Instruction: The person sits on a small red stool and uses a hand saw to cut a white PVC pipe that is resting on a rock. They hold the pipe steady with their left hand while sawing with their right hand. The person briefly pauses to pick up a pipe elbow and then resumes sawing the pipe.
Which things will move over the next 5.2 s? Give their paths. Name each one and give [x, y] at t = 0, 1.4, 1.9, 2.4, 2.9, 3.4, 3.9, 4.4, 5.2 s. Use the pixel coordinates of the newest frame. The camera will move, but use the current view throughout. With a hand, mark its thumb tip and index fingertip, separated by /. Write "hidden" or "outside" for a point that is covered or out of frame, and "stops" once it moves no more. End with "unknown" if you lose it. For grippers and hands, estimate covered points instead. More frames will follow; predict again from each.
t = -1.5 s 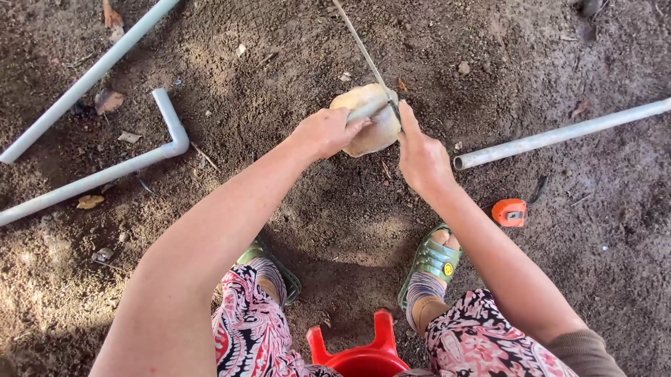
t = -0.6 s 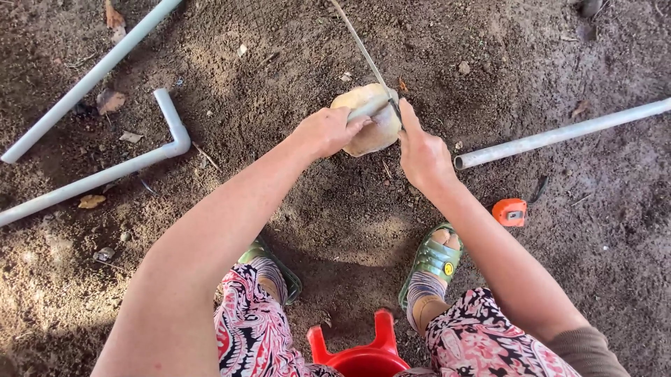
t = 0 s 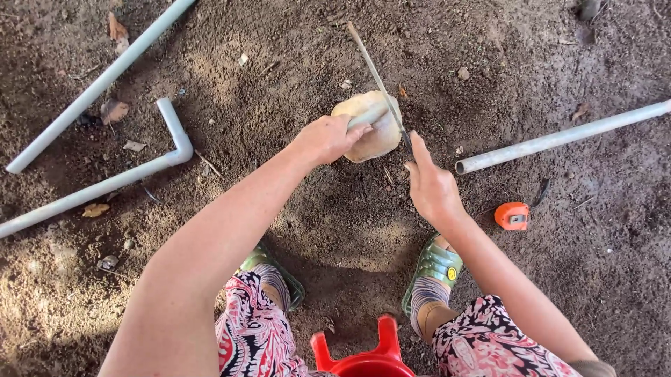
hand saw with black handle: [383, 90] [381, 96] [381, 94] [428, 94] outside [427, 125] [359, 166] [378, 167] [378, 149]
short grey-white PVC pipe: [364, 118] [359, 116] [359, 117] [342, 111] [106, 265] [200, 230] [221, 205] [231, 204] [239, 211]
left hand: [366, 130]/[350, 131] [360, 131]/[347, 132] [359, 131]/[346, 133] [346, 136]/[332, 125] [315, 161]/[297, 131] [322, 159]/[318, 142] [345, 155]/[324, 157] [359, 159]/[334, 158] [374, 167]/[344, 173]
right hand: [409, 164]/[410, 135] [418, 164]/[418, 141] [410, 164]/[413, 140] [473, 174]/[469, 161] outside [463, 270]/[455, 231] [406, 268]/[399, 240] [420, 267]/[410, 241] [416, 251]/[407, 226]

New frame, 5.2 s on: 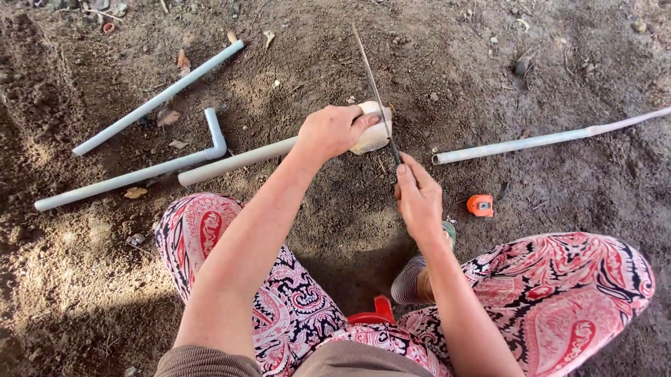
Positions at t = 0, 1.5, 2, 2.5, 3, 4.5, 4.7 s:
hand saw with black handle: [379, 101] [383, 98] [369, 109] [370, 105] [375, 96] [375, 100] [362, 119]
short grey-white PVC pipe: [284, 148] [287, 151] [271, 149] [273, 150] [282, 149] [284, 155] [266, 148]
left hand: [376, 112]/[355, 130] [382, 135]/[357, 137] [363, 122]/[345, 128] [361, 120]/[343, 123] [372, 136]/[354, 140] [370, 143]/[355, 143] [356, 123]/[341, 127]
right hand: [404, 169]/[397, 160] [400, 164]/[395, 155] [393, 175]/[388, 166] [394, 171]/[390, 163] [396, 167]/[391, 159] [392, 167]/[388, 159] [387, 182]/[382, 174]

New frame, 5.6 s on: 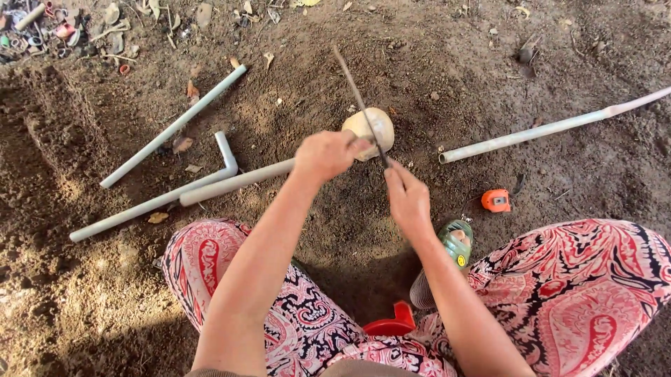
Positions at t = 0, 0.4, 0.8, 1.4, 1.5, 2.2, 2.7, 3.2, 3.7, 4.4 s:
hand saw with black handle: [363, 108] [365, 102] [366, 107] [360, 116] [365, 106] [375, 121] [373, 107] [368, 127] [373, 119] [373, 124]
left hand: [365, 139]/[347, 147] [363, 142]/[349, 142] [371, 148]/[349, 149] [356, 133]/[342, 138] [364, 140]/[349, 145] [379, 156]/[364, 152] [360, 130]/[348, 130] [356, 127]/[344, 126] [368, 135]/[354, 135] [362, 141]/[354, 133]
right hand: [390, 175]/[386, 167] [389, 172]/[387, 163] [388, 171]/[386, 162] [390, 183]/[385, 173] [392, 175]/[387, 166] [394, 181]/[392, 173] [407, 181]/[400, 173] [406, 189]/[399, 182] [407, 182]/[399, 177] [398, 185]/[395, 175]

